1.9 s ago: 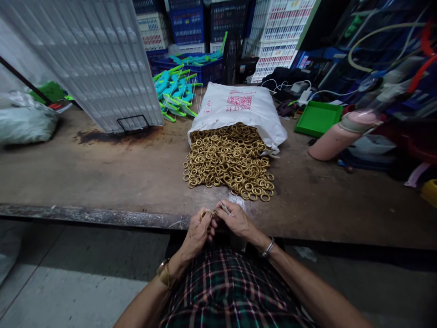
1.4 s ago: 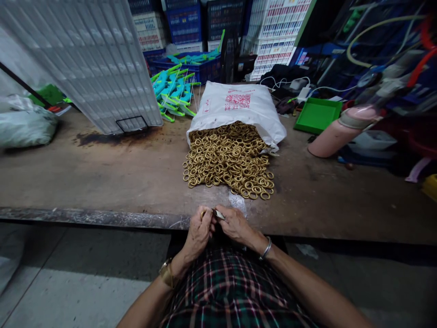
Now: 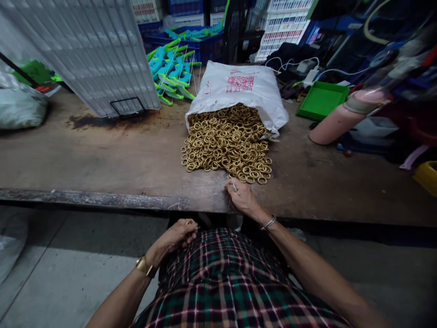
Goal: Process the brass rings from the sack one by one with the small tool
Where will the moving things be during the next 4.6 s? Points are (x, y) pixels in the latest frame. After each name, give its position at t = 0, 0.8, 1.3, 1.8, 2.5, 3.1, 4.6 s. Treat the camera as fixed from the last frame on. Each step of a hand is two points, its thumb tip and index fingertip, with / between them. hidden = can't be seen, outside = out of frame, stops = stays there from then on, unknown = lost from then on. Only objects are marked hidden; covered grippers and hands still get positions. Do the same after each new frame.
small white-handled cutter: (234, 185) (264, 181) (250, 191) (230, 188) (230, 189) (221, 197) (222, 189)
brass ring: hidden hidden (240, 189) (222, 190) (220, 194) (216, 195) hidden
left hand: (201, 224)/(196, 233) (213, 208)/(214, 210) (222, 212)/(224, 208) (223, 188)/(221, 192) (219, 194)/(219, 199) (218, 194)/(217, 199) (209, 190)/(208, 196)
right hand: (227, 185)/(225, 189) (262, 182)/(263, 178) (246, 192)/(242, 189) (226, 188)/(224, 189) (225, 189)/(224, 195) (226, 202)/(220, 201) (215, 189)/(215, 191)

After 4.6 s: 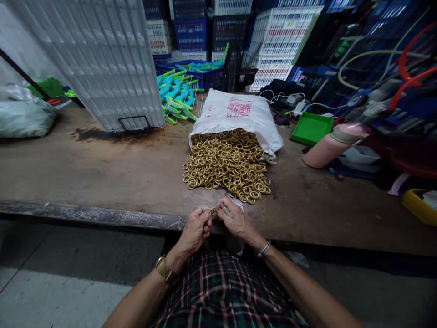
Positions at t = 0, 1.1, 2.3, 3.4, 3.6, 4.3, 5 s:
small white-handled cutter: (225, 209) (217, 216) (237, 192) (223, 203) (219, 204) (220, 202) (217, 213)
brass ring: (214, 212) (212, 213) (204, 226) hidden hidden hidden hidden
right hand: (218, 208)/(218, 211) (222, 221)/(215, 220) (236, 194)/(236, 193) (213, 203)/(212, 204) (211, 203)/(212, 210) (212, 204)/(213, 213) (223, 218)/(215, 216)

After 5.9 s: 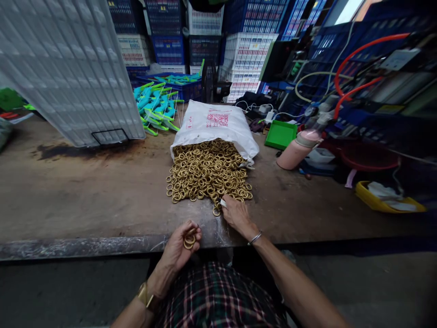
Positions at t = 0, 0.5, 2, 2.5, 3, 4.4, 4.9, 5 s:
small white-handled cutter: (223, 202) (222, 205) (206, 218) (202, 227) (201, 229) (211, 207) (206, 211) (206, 210)
bunch of brass rings: (189, 241) (192, 240) hidden hidden hidden (180, 239) hidden hidden
left hand: (193, 223)/(195, 225) (199, 222)/(195, 226) (194, 223)/(196, 230) (194, 222)/(194, 230) (196, 228)/(194, 237) (183, 220)/(185, 225) (191, 217)/(191, 223) (193, 218)/(192, 224)
right hand: (225, 206)/(222, 204) (223, 207)/(221, 208) (200, 217)/(200, 224) (205, 231)/(199, 232) (205, 232)/(199, 230) (201, 209)/(201, 214) (197, 213)/(198, 220) (197, 212)/(199, 220)

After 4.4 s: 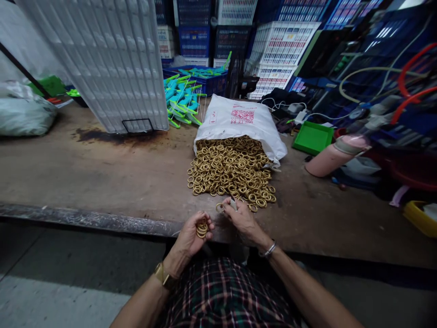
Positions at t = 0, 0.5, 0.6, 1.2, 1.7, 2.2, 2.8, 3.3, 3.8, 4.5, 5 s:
small white-handled cutter: (234, 203) (229, 207) (228, 206) (226, 208) (220, 217) (221, 215) (233, 206) (234, 206) (229, 205) (227, 207) (219, 217)
brass ring: (220, 208) (216, 211) (217, 211) (218, 215) (217, 215) (225, 224) hidden hidden hidden hidden hidden
left hand: (206, 212)/(207, 217) (214, 210)/(212, 216) (216, 211)/(213, 217) (217, 215)/(217, 220) (217, 214)/(215, 222) (224, 225)/(221, 234) (211, 213)/(213, 218) (218, 208)/(217, 205) (219, 211)/(218, 216) (218, 215)/(217, 220) (216, 214)/(214, 219)
right hand: (223, 204)/(223, 209) (219, 207)/(220, 214) (219, 206)/(221, 214) (220, 209)/(221, 216) (223, 222)/(217, 222) (226, 221)/(219, 219) (238, 210)/(232, 205) (226, 206)/(225, 212) (221, 205)/(222, 216) (220, 208)/(220, 215) (225, 224)/(217, 221)

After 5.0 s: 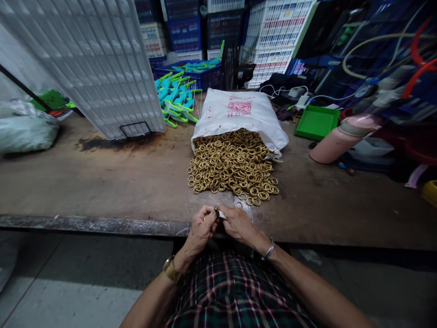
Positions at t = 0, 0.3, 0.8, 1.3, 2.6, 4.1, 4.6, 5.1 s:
small white-handled cutter: (221, 214) (226, 207) (241, 204) (235, 203) (227, 210) (246, 204) (258, 201) (260, 201)
bunch of brass rings: hidden hidden (210, 230) (211, 229) (214, 230) (204, 260) hidden hidden
brass ring: (216, 210) (223, 217) hidden hidden hidden hidden hidden hidden
brass ring: hidden hidden (238, 202) (224, 209) (216, 218) hidden hidden hidden
left hand: (216, 211)/(216, 216) (222, 218)/(221, 227) (216, 215)/(218, 215) (216, 213)/(216, 216) (218, 215)/(218, 222) (216, 251)/(209, 261) unknown
right hand: (227, 220)/(220, 218) (233, 214)/(227, 211) (239, 207)/(241, 203) (227, 206)/(229, 208) (218, 211)/(221, 215) (247, 207)/(244, 203) (256, 202)/(256, 199) (258, 204)/(258, 204)

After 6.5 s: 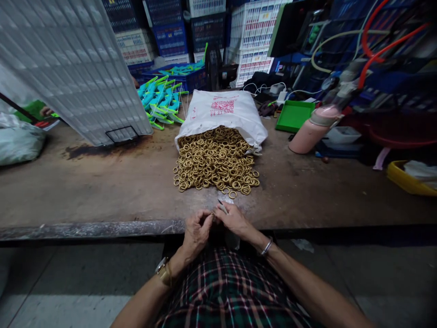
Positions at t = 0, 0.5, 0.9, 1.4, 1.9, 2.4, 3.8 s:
small white-handled cutter: (223, 206) (220, 205) (215, 215) (214, 216) (234, 194) (234, 196) (214, 213)
brass ring: (214, 214) (212, 214) (209, 214) (208, 215) (211, 221) (205, 228) hidden
brass ring: hidden hidden hidden hidden hidden (227, 199) (208, 211)
right hand: (214, 209)/(218, 216) (213, 209)/(216, 216) (218, 220)/(215, 221) (219, 220)/(214, 218) (233, 197)/(232, 193) (229, 197)/(230, 198) (216, 217)/(213, 220)

